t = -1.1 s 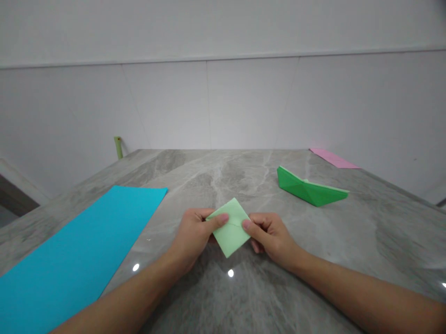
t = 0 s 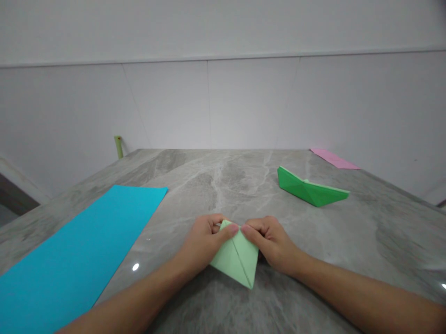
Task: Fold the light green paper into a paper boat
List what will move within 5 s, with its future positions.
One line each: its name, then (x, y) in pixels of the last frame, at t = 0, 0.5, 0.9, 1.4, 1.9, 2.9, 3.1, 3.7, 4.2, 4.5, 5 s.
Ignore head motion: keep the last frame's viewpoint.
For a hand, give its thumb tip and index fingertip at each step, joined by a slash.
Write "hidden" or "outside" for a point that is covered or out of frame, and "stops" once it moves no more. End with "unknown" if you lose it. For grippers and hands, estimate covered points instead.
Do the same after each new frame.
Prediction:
light green folded paper: (237, 253) (240, 276) (243, 264) (247, 229) (243, 225) (236, 215) (233, 209) (232, 208) (233, 216) (234, 218) (228, 231)
left hand: (241, 229)/(235, 241) (242, 267)/(228, 275) (246, 258)/(233, 266) (245, 239)/(244, 241) (244, 240)/(244, 241) (237, 228)/(236, 228) (235, 222)/(234, 227) (246, 233)/(245, 247) (242, 231)/(235, 250) (237, 220)/(232, 242) (230, 216)/(226, 234)
right hand: (241, 228)/(258, 248) (239, 250)/(259, 261) (236, 240)/(253, 258) (251, 210)/(260, 232) (238, 226)/(242, 238) (245, 210)/(251, 234) (244, 214)/(247, 236) (237, 226)/(246, 239) (246, 216)/(258, 231) (239, 228)/(257, 251) (241, 221)/(250, 242)

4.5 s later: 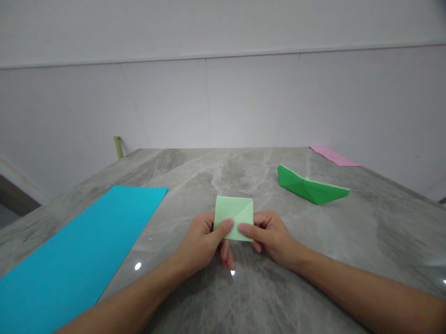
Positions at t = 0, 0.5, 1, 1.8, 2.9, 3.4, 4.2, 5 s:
light green folded paper: (233, 217) (228, 230) (240, 278) (235, 224) (239, 231) (237, 239) (242, 232) (231, 209)
left hand: (237, 219)/(232, 241) (230, 215)/(226, 233) (248, 251)/(234, 270) (238, 226)/(236, 226) (236, 225)/(241, 220) (235, 227)/(241, 226) (237, 236)/(247, 236) (189, 194)/(193, 200)
right hand: (239, 227)/(257, 249) (241, 220)/(250, 240) (236, 243)/(256, 256) (242, 210)/(244, 221) (246, 222)/(241, 224) (245, 228)/(247, 231) (248, 235)/(246, 238) (272, 196)/(269, 203)

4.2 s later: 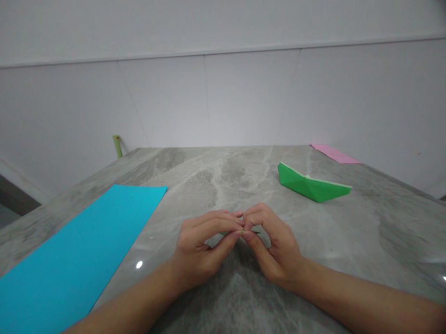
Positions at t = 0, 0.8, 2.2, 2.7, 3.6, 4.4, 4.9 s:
light green folded paper: (242, 231) (231, 208) (235, 203) (241, 239) (240, 224) (237, 220) (232, 229)
left hand: (238, 235)/(247, 235) (189, 193)/(192, 199) (196, 192)/(196, 200) (229, 211)/(235, 226) (249, 241)/(250, 246) (246, 238)/(246, 244) (233, 219)/(225, 244)
right hand: (248, 234)/(246, 236) (273, 194)/(270, 201) (262, 194)/(251, 194) (256, 200)/(260, 218) (247, 209)/(245, 217) (238, 222)/(242, 231) (236, 223)/(243, 245)

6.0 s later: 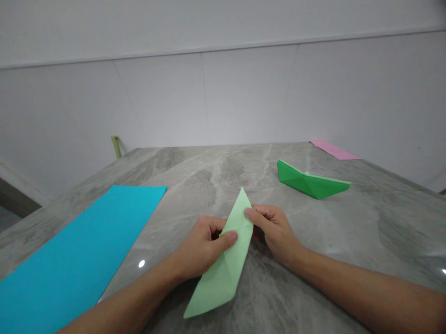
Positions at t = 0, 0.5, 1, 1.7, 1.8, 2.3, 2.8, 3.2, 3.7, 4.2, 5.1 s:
light green folded paper: (227, 254) (226, 252) (226, 250) (228, 239) (226, 234) (231, 230) (228, 224) (229, 223) (210, 207) (207, 205) (216, 206)
left hand: (243, 234)/(238, 251) (244, 234)/(247, 246) (242, 233)/(249, 250) (235, 218)/(235, 246) (231, 216)/(225, 240) (237, 217)/(237, 247) (233, 215)/(238, 252) (232, 213)/(227, 255) (216, 202)/(220, 229) (226, 210)/(222, 246) (232, 214)/(229, 244)
right hand: (245, 210)/(256, 232) (244, 213)/(250, 236) (243, 217)/(246, 241) (237, 222)/(242, 257) (229, 235)/(238, 260) (233, 229)/(241, 251) (232, 230)/(240, 257) (234, 226)/(233, 252) (228, 238)/(225, 255) (229, 237)/(232, 257) (231, 248)/(238, 265)

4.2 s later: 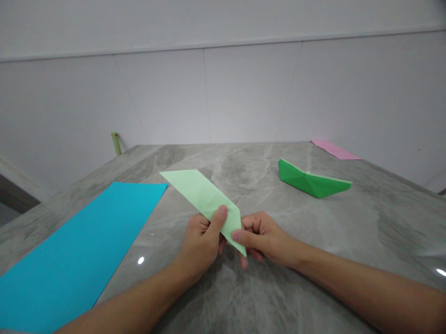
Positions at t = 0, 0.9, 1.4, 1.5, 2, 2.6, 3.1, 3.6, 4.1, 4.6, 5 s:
light green folded paper: (208, 202) (218, 203) (230, 212) (228, 215) (233, 222) (228, 221) (229, 225) (231, 246) (231, 263) (226, 274) (223, 283)
left hand: (228, 208)/(224, 243) (234, 212)/(230, 241) (241, 221)/(242, 253) (240, 220)/(241, 253) (246, 230)/(251, 266) (237, 221)/(231, 247) (241, 221)/(235, 247) (241, 219)/(236, 237) (249, 233)/(246, 254) (248, 230)/(245, 255) (251, 239)/(253, 265)
right hand: (231, 234)/(233, 254) (233, 245)/(239, 262) (241, 238)/(244, 259) (240, 237)/(245, 260) (243, 235)/(252, 261) (248, 248)/(250, 254) (240, 244)/(248, 263) (240, 239)/(253, 262) (242, 231)/(256, 256) (244, 229)/(263, 259) (244, 232)/(260, 257)

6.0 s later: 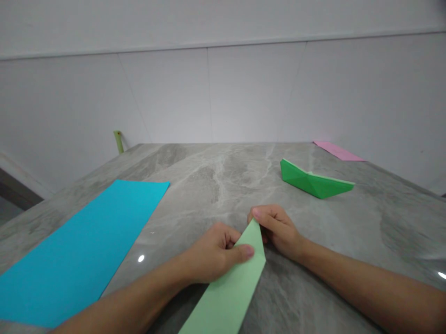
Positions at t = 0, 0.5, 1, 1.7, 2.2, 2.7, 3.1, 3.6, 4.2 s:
light green folded paper: (230, 286) (233, 265) (232, 257) (234, 247) (234, 230) (236, 224) (236, 238) (240, 254) (243, 253)
left hand: (261, 250)/(244, 271) (250, 232)/(231, 254) (246, 230)/(241, 250) (242, 220)/(242, 241) (242, 217)/(240, 239) (249, 221)/(242, 256) (246, 219)/(238, 245) (234, 207)/(227, 228) (209, 188)/(218, 205)
right hand: (253, 210)/(262, 235) (251, 199)/(262, 221) (244, 206)/(255, 224) (239, 222)/(249, 236) (238, 229)/(248, 249) (240, 233)/(248, 257) (241, 244)/(253, 267) (241, 246)/(258, 269) (245, 247)/(261, 266)

